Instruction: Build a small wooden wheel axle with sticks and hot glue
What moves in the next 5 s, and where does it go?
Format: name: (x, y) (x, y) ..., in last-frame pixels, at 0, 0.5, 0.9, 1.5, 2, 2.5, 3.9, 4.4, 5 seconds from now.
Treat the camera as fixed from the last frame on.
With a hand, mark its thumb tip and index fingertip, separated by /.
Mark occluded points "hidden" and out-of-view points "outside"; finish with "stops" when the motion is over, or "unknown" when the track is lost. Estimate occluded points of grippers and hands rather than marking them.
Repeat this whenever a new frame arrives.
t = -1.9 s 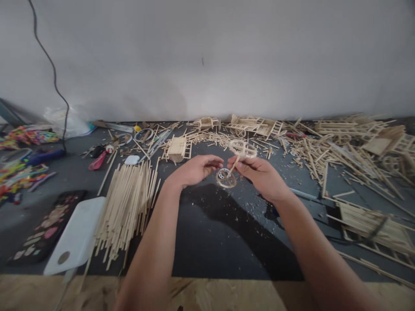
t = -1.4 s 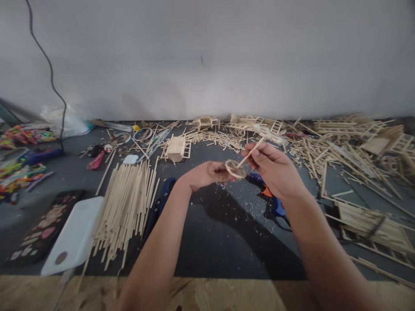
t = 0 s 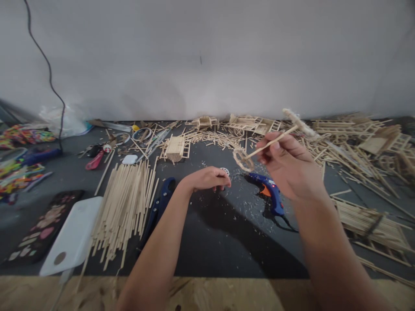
wooden stick axle with two spoked wheels: (270, 143) (299, 136) (329, 136) (300, 147) (301, 140) (294, 142) (237, 166) (236, 167) (253, 155)
left hand: (232, 183)/(232, 189) (217, 175)/(215, 182) (203, 171)/(205, 172) (268, 176)/(274, 175) (258, 171)/(260, 178) (232, 158)/(236, 163) (212, 152)/(232, 150) (210, 152)/(231, 150) (222, 150)/(231, 150)
right hand: (272, 145)/(266, 139) (297, 138)/(298, 131) (330, 135)/(340, 128) (300, 150)/(297, 142) (302, 144)/(300, 133) (296, 147)/(293, 140) (240, 164)/(230, 166) (239, 164)/(229, 170) (256, 154)/(248, 154)

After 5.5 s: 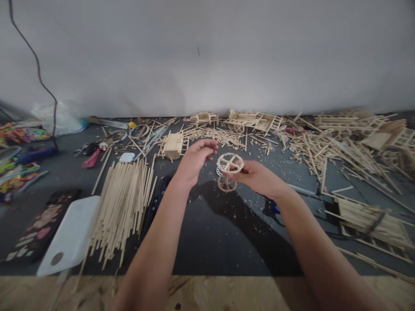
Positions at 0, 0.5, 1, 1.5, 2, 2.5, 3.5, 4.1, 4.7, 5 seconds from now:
wooden stick axle with two spoked wheels: (228, 173) (222, 181) stops
left hand: (214, 150)/(219, 146) (229, 169)/(236, 158) (230, 171)/(234, 166) (232, 172)/(237, 169) (232, 173)/(237, 170) (232, 173)/(237, 170) (227, 165)/(233, 162) (229, 167)/(235, 162) (230, 168)/(236, 162) (232, 169)/(237, 164)
right hand: (227, 175)/(219, 174) (221, 184)/(219, 185) (222, 184)/(219, 185) (223, 185)/(218, 185) (224, 185)/(218, 185) (224, 185)/(218, 183) (223, 182)/(220, 183) (224, 182)/(218, 182) (225, 183)/(218, 182) (227, 183)/(221, 183)

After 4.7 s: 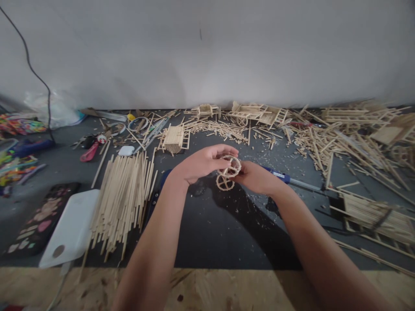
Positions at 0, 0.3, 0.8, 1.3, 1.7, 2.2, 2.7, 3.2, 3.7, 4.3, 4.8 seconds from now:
wooden stick axle with two spoked wheels: (228, 174) (228, 174) (228, 175) (228, 174) (229, 169) (237, 167) (239, 167) (242, 162) (250, 151) (248, 145) (247, 146)
left hand: (234, 162)/(240, 156) (236, 163)/(240, 158) (235, 164)/(240, 160) (235, 164)/(241, 156) (224, 143)/(231, 142) (233, 165)/(244, 155) (235, 167)/(240, 157) (225, 157)/(228, 154) (218, 159)/(221, 162) (237, 140)/(236, 139) (232, 144)/(233, 145)
right hand: (227, 178)/(220, 176) (229, 177)/(223, 177) (226, 179)/(222, 178) (228, 179)/(222, 178) (229, 171)/(224, 174) (237, 162)/(232, 167) (239, 162)/(234, 167) (242, 159)/(237, 162) (253, 148)/(249, 150) (248, 144)/(245, 146) (249, 143)/(245, 144)

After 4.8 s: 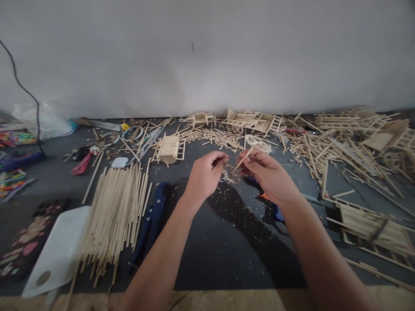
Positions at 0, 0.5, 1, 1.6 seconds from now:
wooden stick axle with two spoked wheels: (243, 160) (256, 153) stops
left hand: (228, 159)/(229, 159) (216, 172)/(219, 169) (218, 190)/(219, 192) (220, 191)/(220, 196)
right hand: (244, 158)/(240, 158) (259, 152)/(257, 150) stops

